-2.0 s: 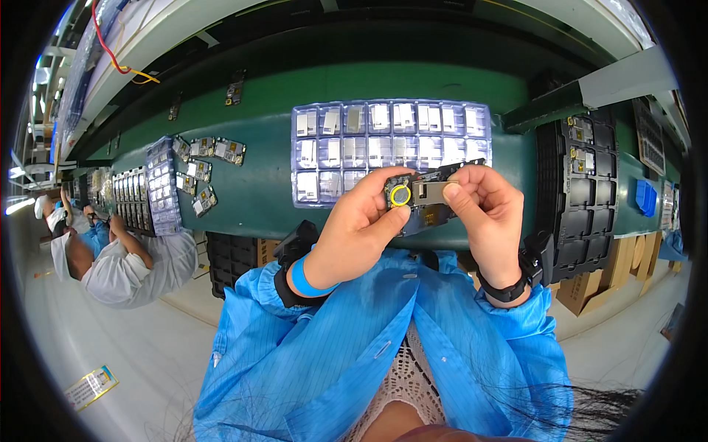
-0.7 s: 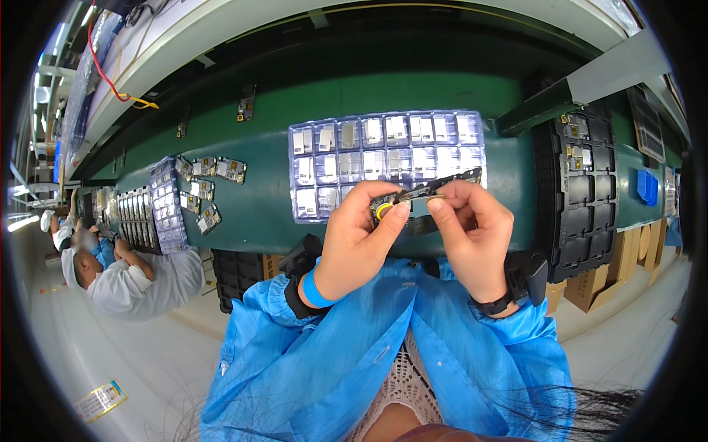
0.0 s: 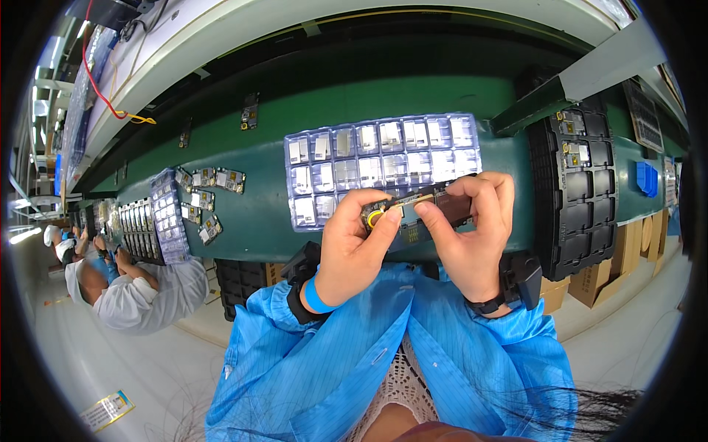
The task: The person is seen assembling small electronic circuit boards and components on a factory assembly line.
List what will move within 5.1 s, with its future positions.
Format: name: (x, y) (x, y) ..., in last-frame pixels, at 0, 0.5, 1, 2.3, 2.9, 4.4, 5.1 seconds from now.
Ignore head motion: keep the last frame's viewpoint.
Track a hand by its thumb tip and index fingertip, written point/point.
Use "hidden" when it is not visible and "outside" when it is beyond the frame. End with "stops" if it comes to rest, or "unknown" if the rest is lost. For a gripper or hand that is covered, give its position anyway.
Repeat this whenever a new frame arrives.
circuit board with yellow ring: (420, 210) (418, 192) (418, 197) (423, 218) (441, 215) (484, 178) (455, 152)
small metal shield cover: (410, 211) (410, 196) (410, 201) (417, 213) (439, 206) (480, 171) (447, 149)
left hand: (396, 219)/(393, 204) (394, 209)/(387, 201) (394, 211)/(388, 203) (399, 216)/(396, 205) (422, 205)/(425, 192) (473, 197)/(468, 159) (451, 160)/(444, 139)
right hand: (428, 213)/(451, 192) (426, 216)/(436, 197) (432, 206)/(439, 197) (436, 207)/(452, 191) (460, 209)/(467, 191) (507, 162)/(503, 151) (481, 137)/(477, 129)

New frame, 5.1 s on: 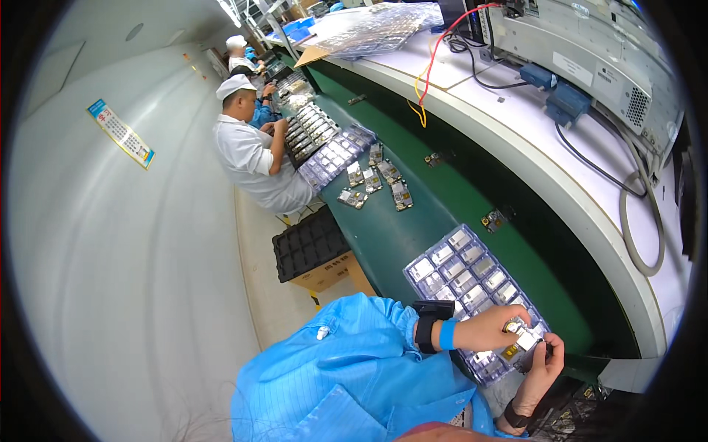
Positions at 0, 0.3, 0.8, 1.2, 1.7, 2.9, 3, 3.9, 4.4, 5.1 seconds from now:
circuit board with yellow ring: (524, 338) (532, 335) (534, 332) (535, 338) (526, 330) (527, 339) (528, 339) (516, 359) (513, 378) outside
small metal shield cover: (523, 333) (528, 332) (531, 329) (533, 327) (537, 324) (539, 333) (539, 333) (530, 351) (527, 377) outside
left hand: (519, 339)/(529, 325) (519, 342)/(526, 323) (522, 339)/(526, 325) (521, 344)/(526, 330) (509, 335)/(518, 317) (508, 339)/(516, 322) (508, 339)/(516, 322) (507, 343)/(516, 337) (504, 373)/(514, 360) (517, 349)/(525, 340)
right hand: (543, 347)/(547, 341) (538, 350)/(543, 350) (538, 342)/(541, 345) (538, 347)/(540, 353) (535, 348)/(538, 337) (531, 355)/(538, 349) (531, 355)/(539, 349) (527, 359)/(543, 352) (516, 383)/(534, 381) outside

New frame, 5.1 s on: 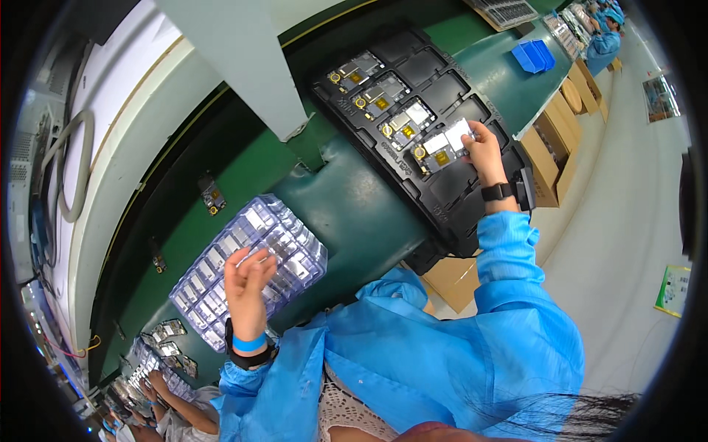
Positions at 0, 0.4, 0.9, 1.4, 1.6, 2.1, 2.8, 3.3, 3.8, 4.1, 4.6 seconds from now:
circuit board with yellow ring: (444, 148) (428, 152) (413, 145) (424, 156) stops
circuit board with yellow ring: (211, 193) (211, 193) (211, 193) (248, 181) (260, 186) (227, 165) (205, 294) (241, 289) (269, 284) (275, 281) (278, 280)
small metal shield cover: (436, 144) (422, 149) hidden hidden hidden hidden (399, 170) stops
small metal shield cover: hidden hidden hidden hidden hidden hidden (248, 226) (234, 243) (228, 319) (235, 316) (239, 313)
left hand: (256, 268)/(250, 252) (238, 271)/(234, 261) (227, 282)/(225, 273) (276, 289)/(241, 274) (280, 290)/(244, 276) (249, 294)/(212, 288) (184, 347)/(175, 336) (206, 347)/(190, 329) (234, 340)/(213, 315) (239, 339)/(217, 313) (238, 337)/(220, 313)
right hand: (462, 137)/(463, 125) (443, 148)/(449, 130) (421, 146)/(434, 125) (239, 179)/(236, 159) (241, 178)/(237, 160) (211, 169)/(211, 155) (255, 231)/(245, 224) (239, 241)/(228, 235) (233, 314)/(234, 306) (242, 312)/(242, 303) (244, 310)/(244, 299)

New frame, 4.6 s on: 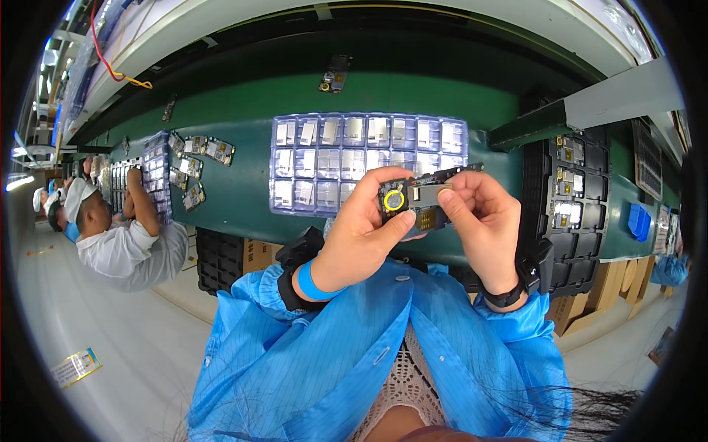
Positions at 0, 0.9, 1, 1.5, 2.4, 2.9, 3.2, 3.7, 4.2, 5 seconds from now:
circuit board with yellow ring: (427, 198) (434, 192) (434, 191) (433, 191) (435, 191) (435, 192) (437, 190) (439, 200) (446, 202) (559, 249)
small metal shield cover: (428, 196) (436, 190) (434, 189) (433, 187) (436, 187) (440, 188) (444, 187) (451, 194) (478, 196) (561, 244)
left hand: (415, 216)/(412, 178) (422, 216)/(418, 175) (424, 218)/(418, 173) (421, 211)/(417, 171) (422, 213)/(419, 171) (416, 199)/(412, 179) (417, 199)/(412, 179) (418, 204)/(415, 184) (432, 207)/(430, 181) (458, 196)/(457, 170)
right hand: (445, 198)/(449, 189) (454, 191)/(454, 179) (454, 191)/(454, 179) (451, 189)/(452, 180) (455, 189)/(455, 178) (449, 194)/(458, 184) (450, 197)/(461, 183) (449, 197)/(479, 164) (458, 199)/(473, 184) (574, 257)/(578, 250)

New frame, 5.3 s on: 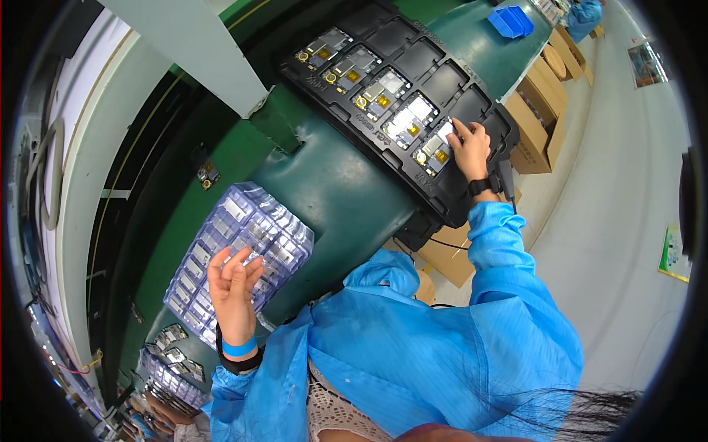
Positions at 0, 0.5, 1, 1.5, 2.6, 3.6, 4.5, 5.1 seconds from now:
circuit board with yellow ring: (205, 168) (205, 168) (205, 168) (205, 168) (174, 235) (166, 352) (189, 355) (211, 338)
small metal shield cover: (433, 145) (436, 146) (436, 148) hidden hidden (422, 157) stops
small metal shield cover: hidden hidden hidden hidden hidden (224, 317) (186, 292) (212, 332)
left hand: (238, 269)/(231, 252) (228, 268)/(221, 253) (230, 266)/(224, 252) (261, 278)/(236, 265) (240, 265)/(198, 263) (170, 389)/(156, 376) (186, 377)/(180, 360) (210, 351)/(204, 326)
right hand: (450, 142)/(454, 126) (458, 133)/(456, 125) (450, 140)/(458, 127) (232, 170)/(224, 161) (201, 193)/(198, 181) (231, 318)/(223, 315) (193, 293)/(188, 289) (215, 327)/(212, 320)

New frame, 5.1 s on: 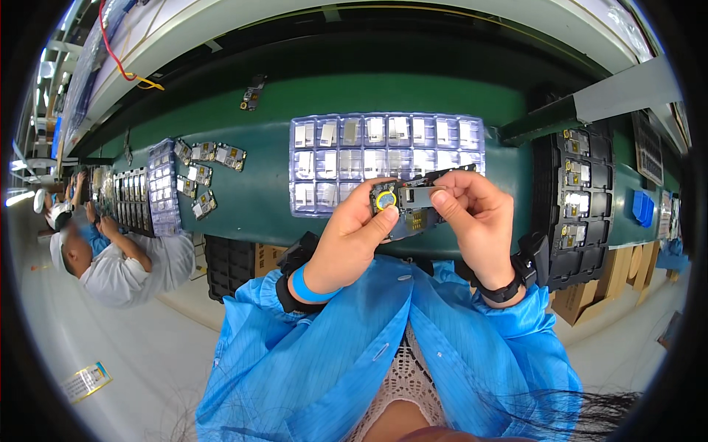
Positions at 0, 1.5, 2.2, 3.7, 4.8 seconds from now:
circuit board with yellow ring: (418, 202) (432, 203) (436, 200) (448, 207) (568, 266)
small metal shield cover: (418, 198) (430, 197) (431, 202) (443, 201) (562, 259)
left hand: (395, 211)/(403, 185) (412, 210)/(416, 186) (417, 209)/(410, 200) (435, 204)/(429, 193) (475, 202)/(473, 186)
right hand: (436, 198)/(438, 190) (447, 196)/(447, 190) (446, 202)/(457, 197) (462, 204)/(476, 189) (575, 268)/(581, 260)

